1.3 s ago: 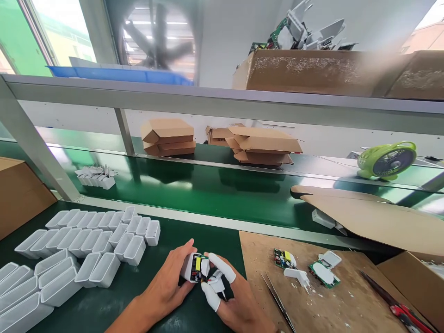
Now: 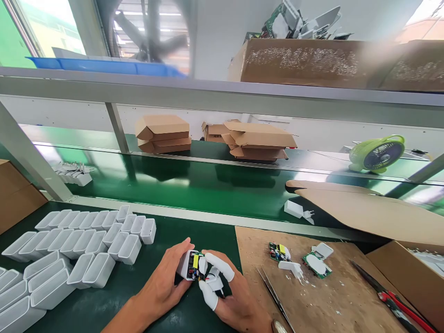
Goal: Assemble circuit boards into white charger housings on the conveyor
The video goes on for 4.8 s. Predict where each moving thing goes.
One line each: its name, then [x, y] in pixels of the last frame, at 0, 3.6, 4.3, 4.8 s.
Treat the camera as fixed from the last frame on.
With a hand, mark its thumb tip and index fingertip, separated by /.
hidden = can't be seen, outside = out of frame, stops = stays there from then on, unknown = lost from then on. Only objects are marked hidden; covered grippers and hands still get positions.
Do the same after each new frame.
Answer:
white charger housing: [186, 265] hidden [194, 274] [196, 273]
circuit board with yellow transformer and plug cap: [196, 265] hidden [193, 276] [194, 275]
white charger with loose plug cap: [294, 209] [215, 245] [210, 248] [219, 236]
right hand: [210, 282]/[206, 256] [215, 250]/[211, 232] [214, 249]/[209, 241] [227, 236]/[217, 232]

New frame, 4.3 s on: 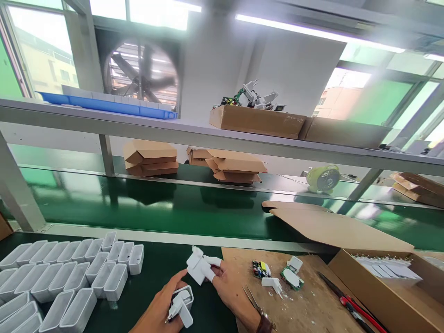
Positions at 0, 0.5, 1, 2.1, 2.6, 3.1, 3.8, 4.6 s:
white charger housing: [182, 300] [184, 299] [184, 297] hidden hidden [191, 303] [193, 292] [193, 288]
circuit board with yellow transformer and plug cap: [181, 302] [182, 301] [182, 299] hidden hidden [192, 297] [193, 287] [194, 282]
white charger with loose plug cap: [198, 267] [206, 255] [206, 253] [205, 257] stops
right hand: [201, 269]/[196, 262] [213, 254]/[204, 252] [206, 261]/[204, 258] unknown

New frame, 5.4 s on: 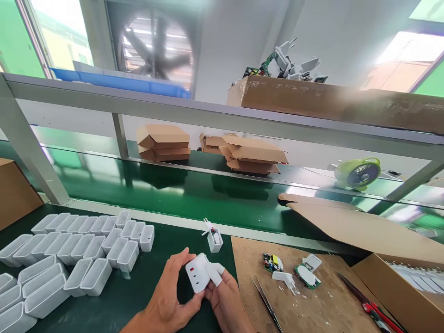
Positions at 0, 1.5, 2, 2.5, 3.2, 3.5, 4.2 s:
white charger housing: [198, 273] [204, 241] stops
circuit board with yellow transformer and plug cap: [200, 268] [205, 235] stops
circuit board with yellow transformer and plug cap: [272, 263] [277, 255] [242, 268] [205, 282] [205, 280] [210, 266] [200, 272]
white charger housing: [128, 255] [128, 255] [116, 264] [102, 275] [181, 264] [186, 267] [187, 274]
right hand: [205, 269]/[199, 267] [273, 260]/[261, 249] unknown

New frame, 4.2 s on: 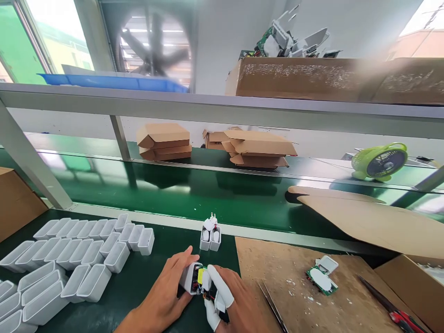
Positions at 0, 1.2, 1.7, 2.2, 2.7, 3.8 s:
circuit board with yellow transformer and plug cap: [199, 278] [198, 280] [198, 287] [189, 288] [199, 278] [202, 278]
white charger housing: [189, 277] [188, 279] [199, 287] [188, 289] [197, 282] [202, 281]
left hand: [189, 284]/[193, 252] [191, 287]/[191, 251] [193, 290]/[195, 258] [191, 293]/[194, 269] [200, 269]/[192, 273] [192, 281]/[195, 267]
right hand: [219, 297]/[206, 268] [219, 304]/[203, 270] [209, 305]/[199, 286] [202, 309]/[192, 288] [217, 313]/[203, 299] [210, 297]/[192, 278]

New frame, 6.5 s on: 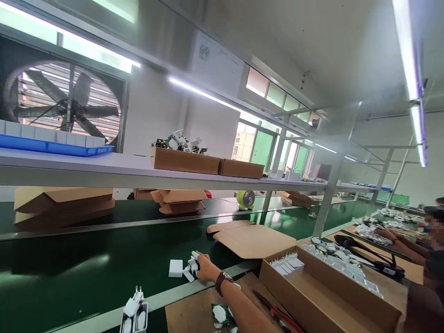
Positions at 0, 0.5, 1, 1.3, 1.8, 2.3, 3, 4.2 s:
green circuit board with white plug cap: [205, 300] [224, 318] stops
green circuit board with white plug cap: [194, 265] [203, 286] [216, 314] [210, 304] stops

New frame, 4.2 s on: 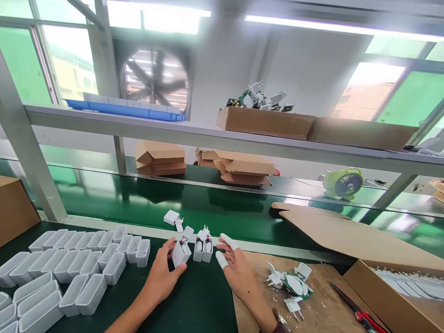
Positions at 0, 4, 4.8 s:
circuit board with yellow transformer and plug cap: [183, 250] [192, 244] [192, 244]
white charger housing: [180, 254] [190, 249] [190, 249]
white charger housing: [143, 253] hidden [183, 288]
right hand: [218, 256]/[217, 237] [227, 247]/[230, 255] [216, 304]/[204, 272]

